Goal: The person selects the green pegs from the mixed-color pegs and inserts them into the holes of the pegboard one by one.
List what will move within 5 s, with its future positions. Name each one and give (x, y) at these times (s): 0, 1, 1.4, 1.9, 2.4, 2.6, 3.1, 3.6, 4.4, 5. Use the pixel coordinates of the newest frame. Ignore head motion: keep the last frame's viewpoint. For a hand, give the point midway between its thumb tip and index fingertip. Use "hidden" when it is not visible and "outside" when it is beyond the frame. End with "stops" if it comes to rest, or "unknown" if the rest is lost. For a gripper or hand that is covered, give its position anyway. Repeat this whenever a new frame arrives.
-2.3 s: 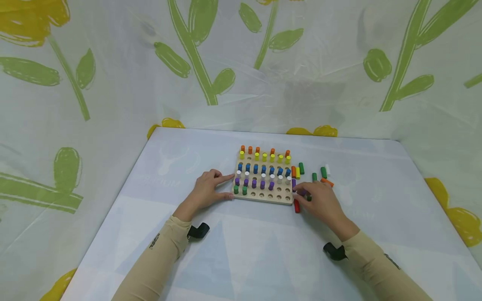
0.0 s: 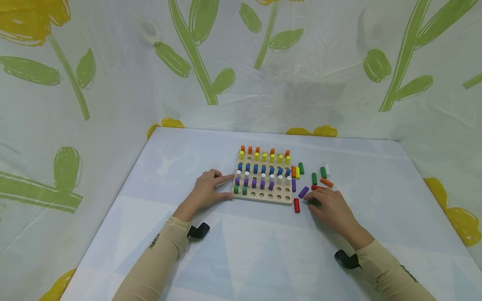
green peg: (314, 202) (312, 197) (310, 195) (303, 195) (295, 195) (292, 194) (288, 194) (282, 192) (272, 191) (265, 190)
right hand: (306, 205) (306, 199) (305, 199) (298, 197) (291, 197) (288, 197) (283, 196) (278, 194) (267, 193) (260, 193)

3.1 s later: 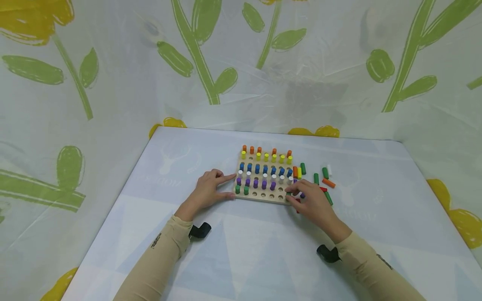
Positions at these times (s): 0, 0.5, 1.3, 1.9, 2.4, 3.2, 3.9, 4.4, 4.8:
green peg: (290, 194) (284, 192) (274, 191) (267, 190) (263, 190) (256, 190) stops
right hand: (285, 197) (280, 195) (269, 193) (262, 193) (257, 192) (251, 191) (251, 192) (255, 194) (260, 195)

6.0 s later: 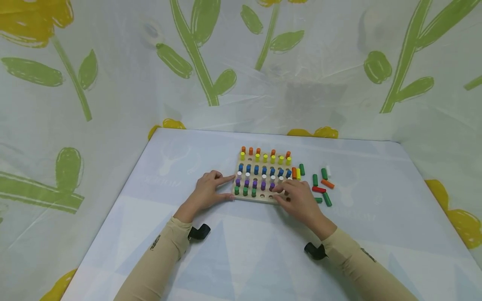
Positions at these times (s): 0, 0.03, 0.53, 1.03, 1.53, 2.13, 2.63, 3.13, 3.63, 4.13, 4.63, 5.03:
right hand: (272, 196) (272, 196) (277, 197) (284, 198) (290, 199) (297, 200) (303, 201) (307, 201) stops

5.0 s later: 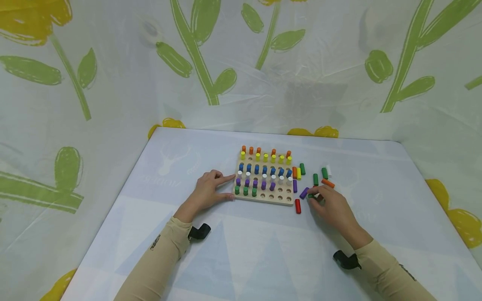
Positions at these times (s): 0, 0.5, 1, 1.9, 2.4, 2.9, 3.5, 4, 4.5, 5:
green peg: (313, 196) (312, 196) (312, 196) (309, 196) (305, 196) (304, 195) (299, 195) (294, 194) (290, 193) (284, 193)
right hand: (308, 199) (308, 199) (308, 198) (304, 198) (302, 197) (301, 197) (296, 196) (291, 195) (285, 195) (279, 194)

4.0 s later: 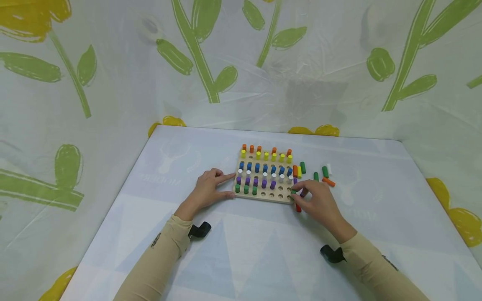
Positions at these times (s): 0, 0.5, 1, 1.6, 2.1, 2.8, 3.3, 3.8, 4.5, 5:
green peg: (294, 192) (290, 191) (284, 191) (275, 192) (270, 191) (265, 192) stops
right hand: (291, 194) (286, 193) (280, 193) (272, 193) (266, 192) (263, 192) (263, 192) (267, 193) (274, 194) (279, 193)

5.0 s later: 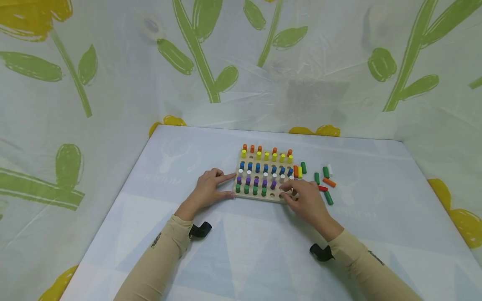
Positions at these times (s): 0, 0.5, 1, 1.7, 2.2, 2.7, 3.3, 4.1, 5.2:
right hand: (279, 193) (287, 192) (296, 193) (304, 193) (313, 193) (321, 193) (327, 194) (328, 194) (324, 192)

